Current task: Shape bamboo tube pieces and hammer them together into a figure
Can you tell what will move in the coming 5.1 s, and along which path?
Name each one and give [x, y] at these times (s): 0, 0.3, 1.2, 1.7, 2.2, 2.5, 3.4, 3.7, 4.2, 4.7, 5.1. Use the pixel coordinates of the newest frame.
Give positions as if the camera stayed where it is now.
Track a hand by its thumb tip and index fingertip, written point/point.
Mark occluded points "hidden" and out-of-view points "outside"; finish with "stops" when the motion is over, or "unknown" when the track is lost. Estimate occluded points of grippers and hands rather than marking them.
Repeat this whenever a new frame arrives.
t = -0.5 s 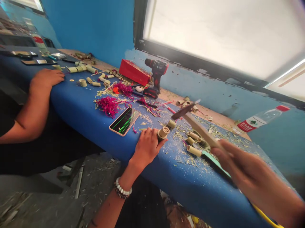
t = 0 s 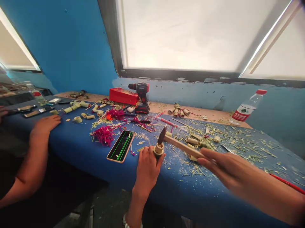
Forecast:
wooden-handled hammer: [191, 151] [194, 151] [195, 148] [196, 150] [196, 152] [193, 152] [210, 147] [194, 165] [185, 164] [192, 174] [192, 174]
nested bamboo tube figure body: [159, 151] [158, 151] [158, 151] [159, 151] [159, 152] [159, 150] [152, 146] [144, 140] [147, 141] [147, 142] [156, 146]
left hand: [163, 154]/[157, 152] [163, 154]/[157, 153] [163, 154]/[158, 153] [163, 154]/[158, 152] [163, 154]/[157, 152] [163, 154]/[157, 153] [160, 146]/[158, 145] [142, 129]/[150, 129] [146, 129]/[154, 135] [144, 130]/[152, 139] [153, 139]/[159, 142]
right hand: [199, 160]/[198, 163] [198, 161]/[198, 165] [198, 163]/[197, 165] [201, 164]/[200, 163] [196, 164]/[199, 169] [198, 165]/[196, 167] [210, 151]/[212, 164] [188, 162]/[196, 174] [184, 163]/[186, 171] [166, 134]/[165, 130] [171, 131]/[163, 123]

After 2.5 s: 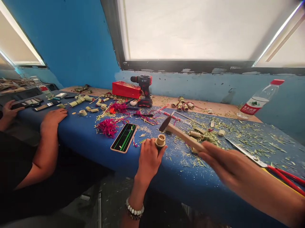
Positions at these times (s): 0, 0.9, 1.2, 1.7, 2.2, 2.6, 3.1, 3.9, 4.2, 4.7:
wooden-handled hammer: [194, 144] [213, 140] [195, 157] [186, 156] [192, 164] stops
nested bamboo tube figure body: [161, 142] [154, 138] [146, 132] [149, 133] [149, 134] [158, 139] [157, 144] [162, 149] [164, 149] [166, 150]
wide short bamboo tube: [169, 130] [169, 130] [169, 130] [169, 130] [171, 127] [169, 124] [165, 134] [169, 140] [174, 142] [176, 143]
left hand: [165, 146]/[159, 145] [162, 139]/[160, 137] [143, 121]/[151, 122] [148, 121]/[156, 128] [146, 122]/[153, 132] [155, 131]/[161, 134] [169, 146]/[160, 135] [173, 150]/[168, 135] [176, 150]/[172, 140] [170, 151]/[171, 147]
right hand: [199, 156]/[197, 158] [212, 144]/[214, 157] [189, 154]/[197, 166] [185, 155]/[187, 162] [169, 128]/[167, 123] [173, 124]/[165, 115] [169, 136]/[161, 128] [174, 140]/[163, 134] [179, 144]/[167, 136] [181, 145]/[171, 136]

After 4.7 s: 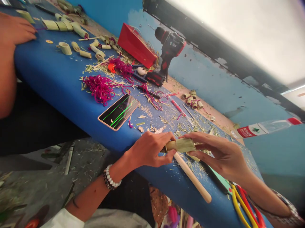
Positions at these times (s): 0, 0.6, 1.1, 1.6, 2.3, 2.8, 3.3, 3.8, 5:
nested bamboo tube figure body: [168, 147] [168, 143] [169, 145] [168, 142] [162, 145] [165, 148] [158, 147] [166, 138] [179, 144]
wide short bamboo tube: [185, 145] [187, 143] [185, 145] [202, 142] [193, 153] [199, 160] [192, 153] [209, 135] [197, 147]
left hand: [174, 150]/[176, 145] [175, 150]/[172, 141] [173, 151]/[171, 143] [173, 148]/[170, 138] [169, 153]/[166, 142] [174, 157]/[164, 144] [167, 156]/[156, 144] [173, 143]/[165, 133] [181, 149]/[181, 143]
right hand: [192, 151]/[187, 137] [190, 151]/[191, 135] [186, 152]/[183, 139] [197, 147]/[189, 131] [193, 162]/[192, 142] [201, 167]/[196, 150] [193, 158]/[192, 145] [201, 144]/[202, 119] [189, 153]/[194, 138]

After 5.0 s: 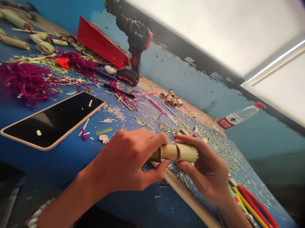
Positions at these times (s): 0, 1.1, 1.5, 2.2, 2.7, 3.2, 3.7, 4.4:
wooden-handled hammer: [183, 193] [183, 193] [183, 193] [183, 193] [183, 193] [183, 207] [247, 159] [250, 157]
nested bamboo tube figure body: [160, 153] [158, 158] [158, 156] [150, 153] [129, 155] [103, 144] [132, 149] [137, 144]
wide short bamboo tube: [186, 153] [183, 160] [181, 160] [171, 157] [144, 145] [106, 129] [140, 136] [147, 134]
left hand: [164, 160]/[163, 151] [166, 164]/[165, 159] [166, 162]/[163, 157] [160, 150]/[159, 142] [143, 160]/[139, 140] [116, 152]/[110, 129] [138, 157]/[134, 137] [144, 155]/[141, 140]
right hand: [177, 164]/[179, 140] [176, 168]/[175, 150] [173, 167]/[173, 150] [163, 167]/[161, 145] [164, 136]/[147, 129] [152, 163]/[161, 166] [233, 156]/[205, 140] [241, 170]/[210, 134]

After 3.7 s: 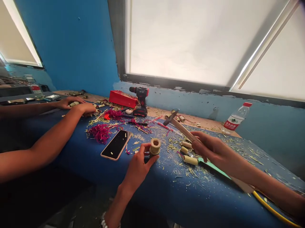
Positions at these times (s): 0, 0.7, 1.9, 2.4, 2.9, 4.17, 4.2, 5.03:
wooden-handled hammer: [196, 142] [193, 140] [210, 142] [181, 163] [185, 165] stops
nested bamboo tube figure body: [153, 152] [155, 150] [153, 149] [145, 151] [154, 149] [163, 149] [164, 150] [168, 154]
wide short bamboo tube: [155, 145] [159, 144] [155, 143] [147, 142] [156, 142] [167, 146] [167, 147] [173, 152]
narrow short bamboo tube: [184, 150] [184, 150] [184, 150] [184, 150] [184, 150] [171, 143] [171, 144] [179, 149]
left hand: [157, 155]/[153, 147] [160, 154]/[157, 148] [159, 153]/[155, 146] [150, 147]/[149, 145] [161, 146]/[160, 145] [168, 153]/[168, 153] [169, 153]/[169, 153] [179, 156]/[175, 152]
right hand: [191, 142]/[186, 139] [193, 146]/[184, 136] [213, 149]/[204, 144] [179, 158]/[173, 149] [193, 139]/[188, 139] [174, 146]/[170, 144] [174, 146]/[171, 145] [186, 151]/[180, 151]

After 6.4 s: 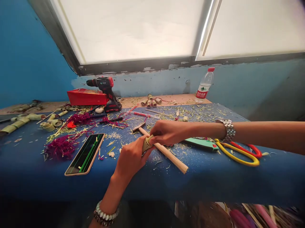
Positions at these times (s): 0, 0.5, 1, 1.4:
nested bamboo tube figure body: [144, 148] [143, 148] [140, 147] [128, 145]
wide short bamboo tube: [148, 143] [146, 143] [145, 142] [127, 138]
narrow short bamboo tube: [152, 139] [152, 140] [149, 139] [126, 132]
left hand: [153, 146]/[149, 138] [151, 145]/[149, 139] [148, 146]/[145, 141] [130, 140]/[130, 138]
right hand: [151, 143]/[160, 145] [151, 146]/[165, 144] [136, 115]/[133, 128] [160, 149]/[166, 149]

